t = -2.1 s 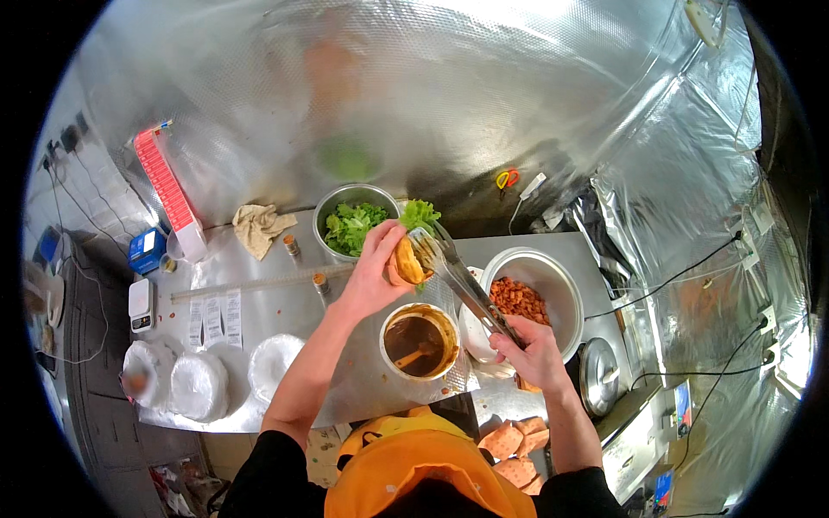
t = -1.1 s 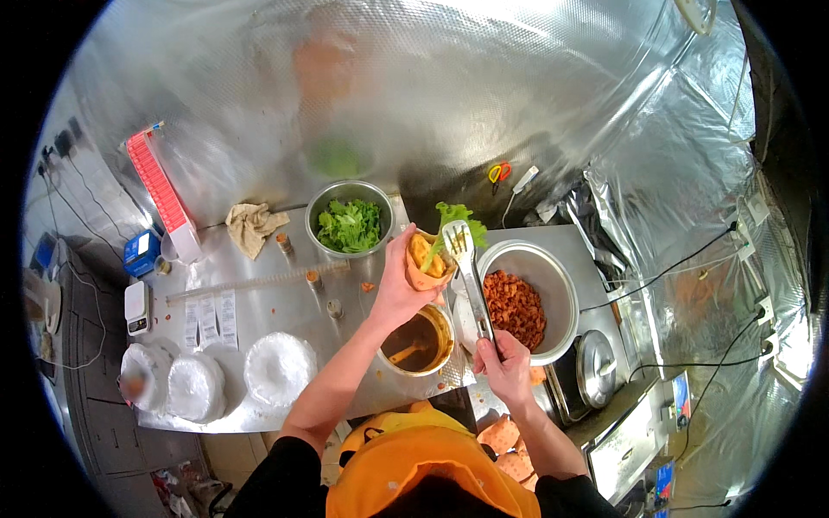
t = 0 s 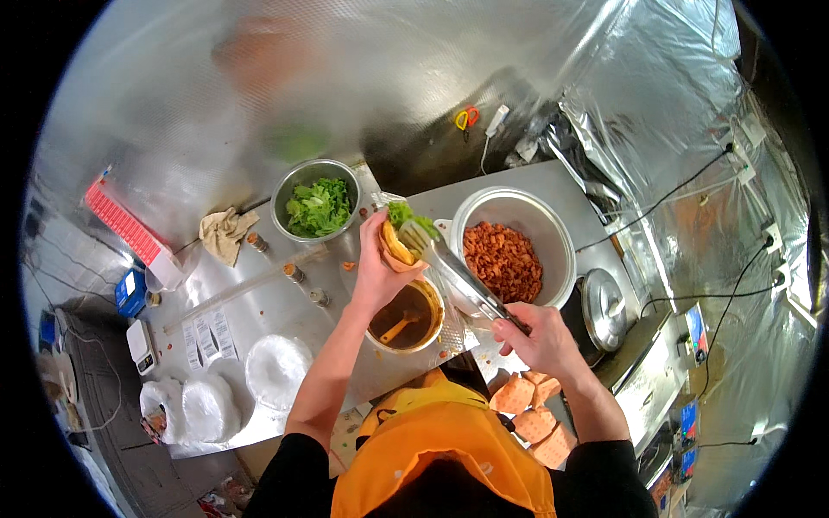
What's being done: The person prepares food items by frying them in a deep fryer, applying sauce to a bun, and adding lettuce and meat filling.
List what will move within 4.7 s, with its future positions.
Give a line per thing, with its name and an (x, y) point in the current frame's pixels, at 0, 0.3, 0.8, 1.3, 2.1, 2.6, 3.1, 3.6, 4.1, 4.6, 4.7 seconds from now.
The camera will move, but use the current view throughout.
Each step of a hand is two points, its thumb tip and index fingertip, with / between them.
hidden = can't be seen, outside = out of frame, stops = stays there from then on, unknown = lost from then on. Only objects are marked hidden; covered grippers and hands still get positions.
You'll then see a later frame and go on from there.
bun in orange paper wrapper: (399, 246) (415, 245) (416, 253) (460, 229) (500, 225) (501, 225) (482, 216) (395, 271) (205, 346) (160, 358) (165, 359)
metal tongs: (464, 276) (526, 244) (481, 262) (544, 263) (540, 251) (540, 251) (548, 240) (509, 272) (509, 272) hidden hidden
green lettuce leaf: (412, 221) (419, 221) (417, 231) (469, 209) (505, 203) (514, 210) (492, 202) (391, 245) (190, 316) (151, 335) hidden
portion of diced meat: hidden hidden hidden (511, 226) (515, 213) (510, 217) (481, 212) (396, 268) hidden hidden hidden
left hand: (424, 267)/(383, 210) (438, 264)/(400, 208) (438, 273)/(403, 219) (475, 249)/(450, 192) (513, 246)/(492, 193) (515, 244)/(497, 199) (504, 240)/(463, 179) (422, 292)/(380, 241) (195, 348)/(193, 323) (152, 371)/(150, 362) (157, 374)/(155, 361)
right hand: (498, 325)/(502, 328) (551, 294)/(552, 284) (506, 277)/(517, 276) (573, 289)/(578, 289) (575, 282)/(585, 272) (572, 288)/(583, 272) (576, 282)/(583, 253) (387, 298)/(405, 231) (198, 360)/(181, 328) (159, 358)/(156, 332) (163, 356)/(162, 332)

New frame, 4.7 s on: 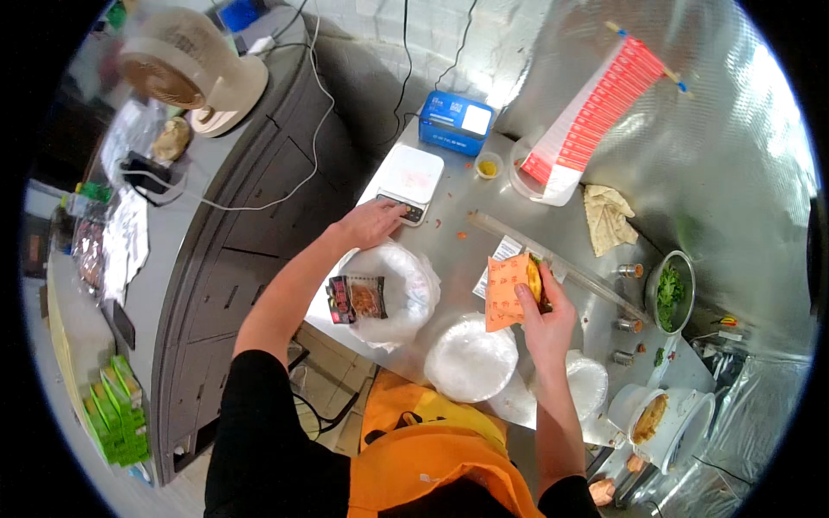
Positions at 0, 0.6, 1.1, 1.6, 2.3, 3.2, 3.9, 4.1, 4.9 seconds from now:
bun in orange paper wrapper: (513, 290) (455, 237) (429, 179) (438, 181) (437, 181) (415, 175) (460, 221) (554, 335) (560, 374)
portion of diced meat: hidden hidden hidden hidden hidden (432, 181) (472, 219) (565, 328) (560, 375)
left hand: (397, 227)/(406, 211) (420, 234)/(426, 228) (381, 153)/(384, 157) (371, 172)/(377, 174) (376, 172)/(379, 169) (397, 197)/(423, 144) (459, 238)/(458, 193) (550, 353)/(554, 307) (547, 382)/(578, 358)
right hand: (519, 289)/(541, 264) (467, 229)/(490, 218) (452, 173)/(467, 169) (462, 179)/(470, 176) (460, 179)/(467, 177) (472, 182)/(462, 190) (442, 239)/(468, 214) (543, 362)/(573, 339) (603, 411)/(617, 402)

